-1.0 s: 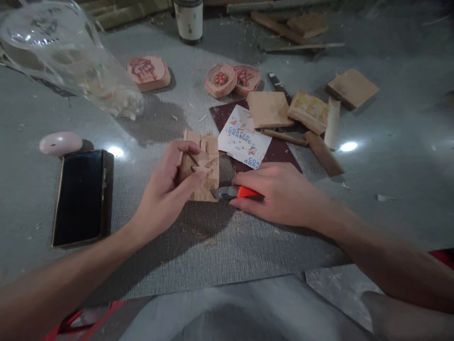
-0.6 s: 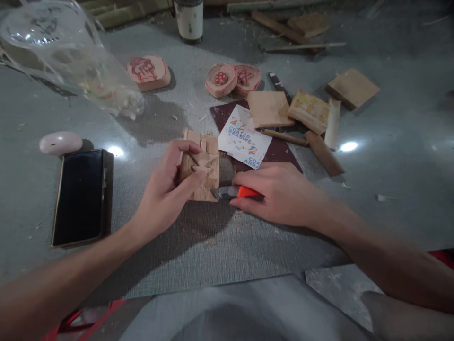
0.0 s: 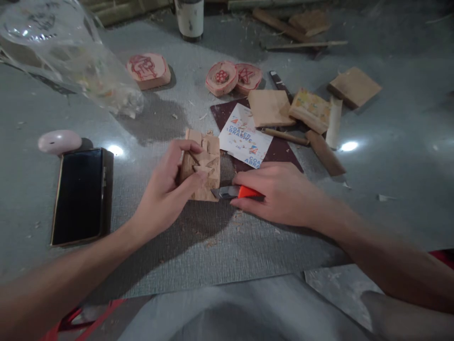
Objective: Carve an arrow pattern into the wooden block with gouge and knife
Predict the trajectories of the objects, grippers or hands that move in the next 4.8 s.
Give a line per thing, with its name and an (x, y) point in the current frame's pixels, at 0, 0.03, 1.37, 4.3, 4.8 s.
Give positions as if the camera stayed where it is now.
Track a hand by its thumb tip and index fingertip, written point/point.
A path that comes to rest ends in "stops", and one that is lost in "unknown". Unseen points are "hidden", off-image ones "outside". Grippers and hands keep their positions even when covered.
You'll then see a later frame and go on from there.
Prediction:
orange utility knife: (247, 192) (247, 192) (248, 193) (293, 146) (247, 189)
right hand: (230, 200)/(245, 197) (230, 200)/(245, 197) (231, 198)/(247, 198) (259, 135)/(262, 160) (231, 193)/(248, 196)

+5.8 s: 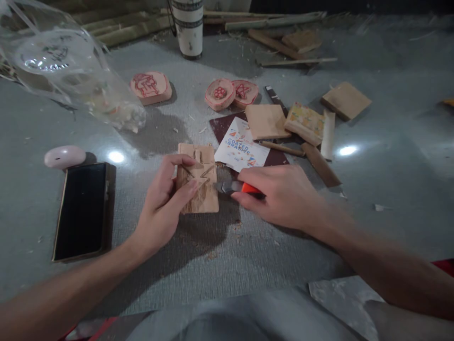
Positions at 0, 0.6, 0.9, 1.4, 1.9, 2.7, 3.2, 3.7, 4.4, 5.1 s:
orange utility knife: (250, 189) (243, 197) (243, 198) (243, 198) (242, 198) (239, 202) (239, 199) (242, 198) (241, 204) (241, 202)
left hand: (197, 179)/(191, 168) (211, 197)/(192, 167) (214, 200)/(199, 167) (213, 202)/(201, 167) (215, 206)/(203, 168) (215, 206)/(201, 173) (212, 201)/(199, 179) (217, 206)/(201, 174) (217, 207)/(203, 175) (213, 206)/(203, 179)
right hand: (235, 189)/(249, 193) (227, 201)/(242, 201) (227, 202)/(243, 202) (228, 203)/(243, 201) (232, 203)/(244, 203) (229, 206)/(241, 207) (229, 203)/(241, 205) (233, 200)/(245, 203) (233, 206)/(243, 208) (235, 204)/(244, 207)

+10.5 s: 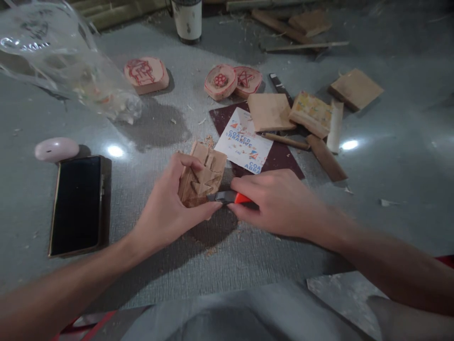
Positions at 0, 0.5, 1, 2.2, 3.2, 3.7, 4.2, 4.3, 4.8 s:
carved wooden block: (201, 178) (200, 177) (197, 179) (202, 182) (206, 184) (209, 187) stops
left hand: (214, 200)/(197, 174) (211, 194)/(197, 171) (198, 184)/(192, 172) (204, 187)/(200, 174) (207, 191)/(207, 179) (209, 194)/(209, 182) stops
right hand: (232, 201)/(245, 202) (234, 199)/(244, 200) (244, 197)/(243, 199) (244, 199)/(242, 199) (241, 199)/(241, 199) stops

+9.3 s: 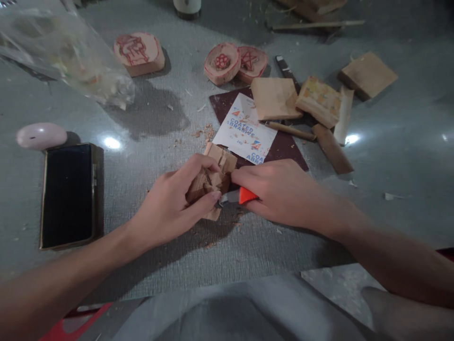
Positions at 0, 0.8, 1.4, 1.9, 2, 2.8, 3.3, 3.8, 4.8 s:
carved wooden block: (210, 180) (209, 180) (210, 180) (210, 181) (209, 181) (210, 180) (209, 177) (209, 174) (204, 168)
left hand: (211, 190)/(214, 177) (210, 190)/(213, 177) (211, 190)/(214, 177) (212, 190)/(215, 177) (212, 190)/(216, 177) (211, 189)/(215, 177) (203, 184)/(213, 175) (217, 202)/(210, 168) (215, 195)/(203, 159)
right hand: (241, 193)/(242, 193) (233, 192)/(243, 192) (233, 189)/(243, 191) (243, 192)/(243, 194) (243, 192)/(244, 194) (236, 187)/(244, 192) (220, 204)/(239, 189) (218, 206)/(236, 187) (233, 195)/(242, 193)

